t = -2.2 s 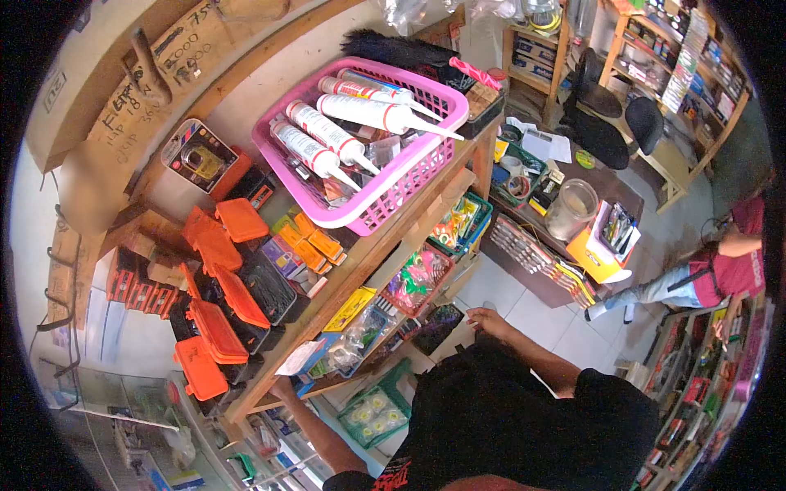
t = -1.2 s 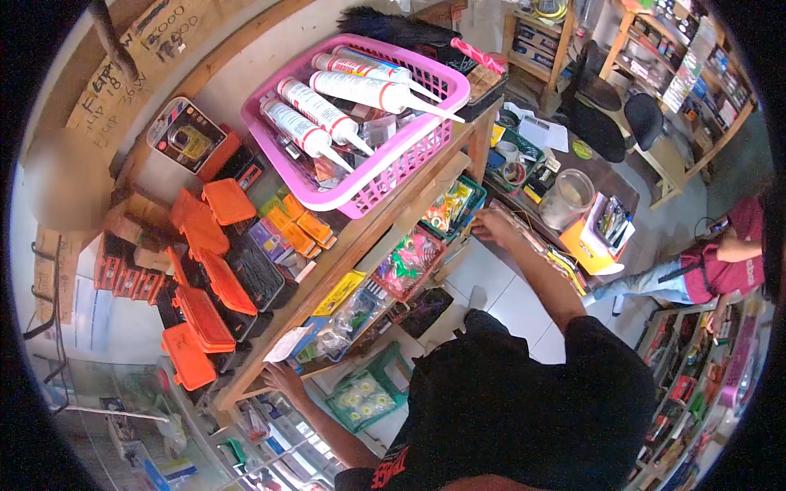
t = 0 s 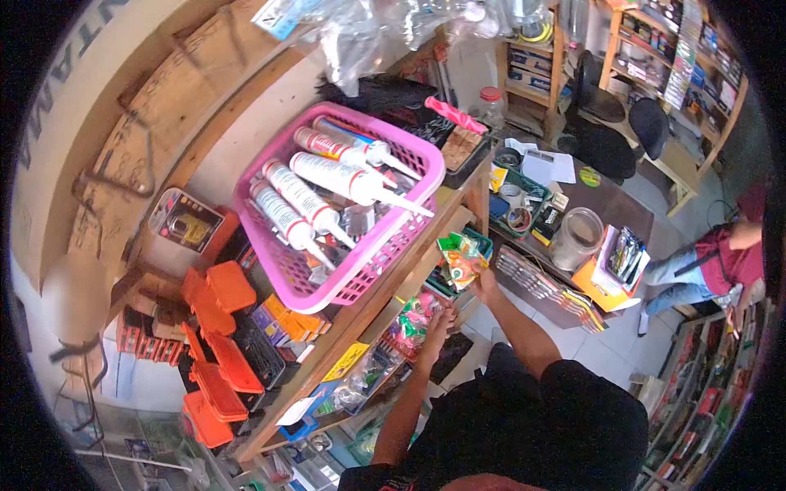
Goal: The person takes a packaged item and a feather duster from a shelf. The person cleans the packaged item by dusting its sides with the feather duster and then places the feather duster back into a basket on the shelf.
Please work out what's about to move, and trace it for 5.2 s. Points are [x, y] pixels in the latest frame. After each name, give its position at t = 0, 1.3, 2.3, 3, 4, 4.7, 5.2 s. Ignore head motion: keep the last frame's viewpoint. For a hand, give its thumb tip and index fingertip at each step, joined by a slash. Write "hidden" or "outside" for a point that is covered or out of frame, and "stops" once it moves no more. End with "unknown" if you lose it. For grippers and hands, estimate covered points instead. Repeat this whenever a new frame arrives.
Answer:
green and orange plastic packet: [462, 260] [446, 327] [461, 368] [455, 377] [434, 396] [406, 391] [395, 417]
dark feather duster with pink handle: [393, 96] [393, 96] [393, 96] [393, 96] [473, 147] [471, 396] [473, 395]
left hand: [447, 312]/[451, 312] [456, 334]/[455, 328] [455, 369]/[462, 360] [448, 378]/[454, 368] [419, 408]/[426, 387] [396, 408]/[406, 389] [385, 429]/[399, 410]
right hand: [472, 262]/[469, 257] [435, 211]/[443, 204] [462, 225]/[486, 210] [495, 186]/[514, 172] [571, 222]/[554, 206] [536, 413]/[536, 410] [536, 407]/[553, 407]

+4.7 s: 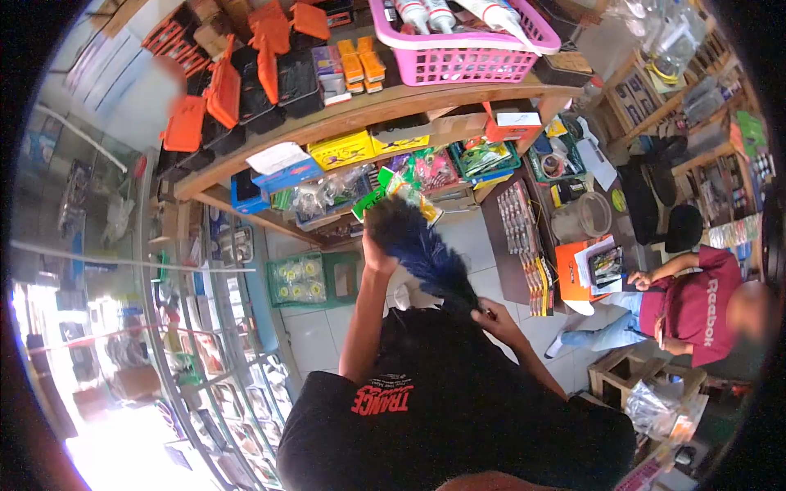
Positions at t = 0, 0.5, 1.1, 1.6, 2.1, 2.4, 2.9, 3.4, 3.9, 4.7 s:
green and orange plastic packet: [393, 196] [371, 208] [364, 216] [353, 218] [341, 213] [342, 209] [364, 216] [370, 225] [371, 228] [358, 222]
dark feather duster with pink handle: [430, 258] [431, 259] [436, 253] [430, 243] [416, 243] [409, 251] [420, 246] [430, 236] [427, 233] [405, 244]
left hand: [368, 212]/[391, 198] [347, 221]/[376, 208] [338, 221]/[367, 209] [333, 220]/[357, 205] [322, 221]/[349, 205] [323, 221]/[350, 205] [343, 221]/[368, 211] [347, 221]/[373, 214] [342, 224]/[368, 209] [333, 227]/[356, 210]
right hand: [476, 313]/[475, 313] [480, 308]/[491, 322] [477, 304]/[485, 321] [471, 300]/[481, 317] [467, 290]/[478, 308] [468, 292]/[475, 310] [470, 292]/[467, 306] [469, 290]/[464, 305] [466, 288]/[473, 309] [456, 292]/[463, 310]

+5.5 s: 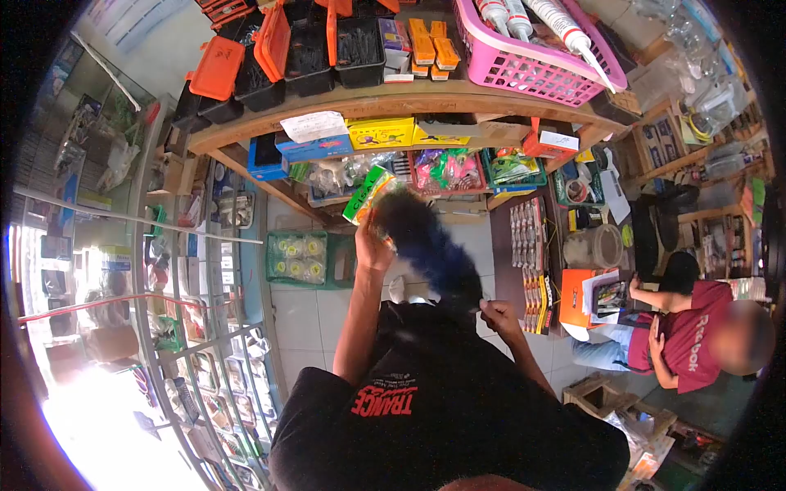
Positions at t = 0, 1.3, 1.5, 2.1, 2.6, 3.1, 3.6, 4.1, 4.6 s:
green and orange plastic packet: [373, 203] [379, 240] [390, 208] [423, 248] [429, 255] [366, 205] [373, 206] [375, 209] [365, 212]
dark feather duster with pink handle: [432, 253] [431, 255] [420, 263] [452, 181] [376, 205] [415, 268] [416, 273] [417, 272] [430, 263]
left hand: [366, 213]/[378, 203] [366, 219]/[375, 213] [367, 216]/[379, 206] [408, 242]/[427, 233] [402, 247]/[440, 240] [334, 219]/[368, 194] [336, 213]/[370, 186] [335, 218]/[364, 192] [336, 219]/[370, 196]
right hand: [483, 303]/[486, 323] [478, 302]/[478, 322] [477, 304]/[479, 322] [454, 270]/[461, 251] [426, 283]/[434, 275] [471, 312]/[475, 325] [472, 316]/[481, 330] [473, 317]/[480, 334] [480, 310]/[488, 330]

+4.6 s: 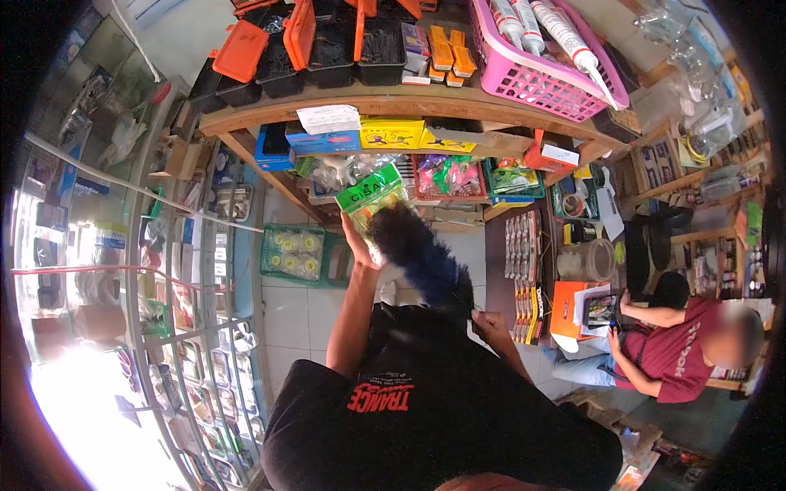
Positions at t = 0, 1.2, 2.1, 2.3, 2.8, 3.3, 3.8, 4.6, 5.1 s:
green and orange plastic packet: [372, 206] [377, 231] [376, 229] [374, 205] [375, 203] [374, 208] [378, 208] [396, 229] [408, 244]
dark feather duster with pink handle: [430, 263] [429, 245] [427, 245] [416, 255] [410, 262] [407, 275] [410, 273] [451, 271] [455, 286]
left hand: [343, 211]/[377, 191] [360, 212]/[393, 200] [353, 214]/[383, 202] [353, 215]/[379, 198] [346, 206]/[378, 192] [340, 212]/[366, 194] [338, 218]/[378, 197] [364, 215]/[410, 210] [374, 229]/[410, 224]
right hand: [476, 311]/[484, 332] [471, 304]/[475, 326] [465, 303]/[467, 326] [464, 305]/[470, 327] [465, 306]/[472, 328] [465, 311]/[475, 331] [468, 312]/[479, 333] [514, 301]/[524, 322] [523, 300]/[544, 310]

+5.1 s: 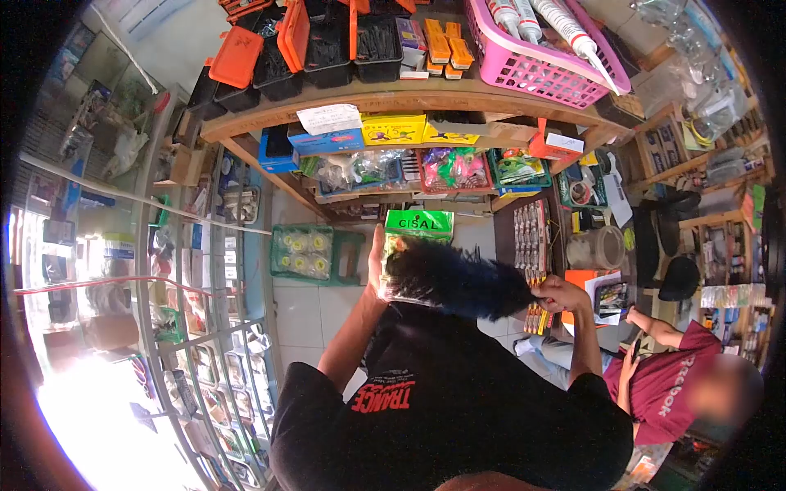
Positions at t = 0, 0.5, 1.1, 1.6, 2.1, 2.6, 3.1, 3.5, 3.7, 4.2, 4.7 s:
green and orange plastic packet: [415, 239] [418, 242] [412, 234] [418, 241] [409, 263] [409, 256] [411, 224] [399, 245] [402, 245] [406, 247] [541, 201]
dark feather duster with pink handle: [464, 280] [466, 288] [448, 277] [452, 289] [448, 259] [451, 253] [432, 266] [556, 86] [562, 19] [537, 22] [537, 22]
left hand: [380, 226]/[416, 219] [386, 223]/[426, 218] [381, 224]/[416, 230] [397, 234]/[427, 243] [374, 243]/[413, 241] [381, 236]/[416, 238] [367, 235]/[399, 229] [364, 235]/[400, 226] [364, 236]/[403, 226] [388, 245]/[410, 231] [538, 201]/[542, 199]
right hand: [533, 292]/[554, 301] [535, 291]/[553, 303] [519, 287]/[538, 302] [522, 291]/[538, 306] [506, 290]/[519, 312] [500, 292]/[512, 314] [494, 292]/[506, 316] [608, 189]/[581, 212] [598, 76]/[579, 59] [585, 116]/[591, 91] [561, 223]/[552, 216]

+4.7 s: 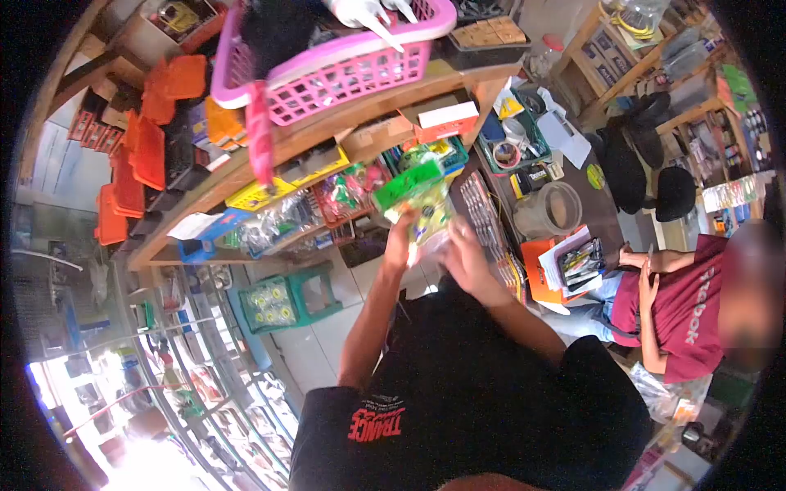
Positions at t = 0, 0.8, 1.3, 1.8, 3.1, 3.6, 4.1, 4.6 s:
green and orange plastic packet: [419, 209] [460, 146] hidden hidden hidden hidden hidden hidden
red cardboard box with white label: [445, 122] hidden hidden [421, 117] [445, 111] stops
green plastic packet: hidden hidden hidden hidden hidden [423, 158] [432, 164] [415, 190]
left hand: [412, 212]/[424, 204] [446, 135]/[440, 123] unknown
right hand: [452, 226]/[443, 218] [490, 144]/[484, 137] unknown

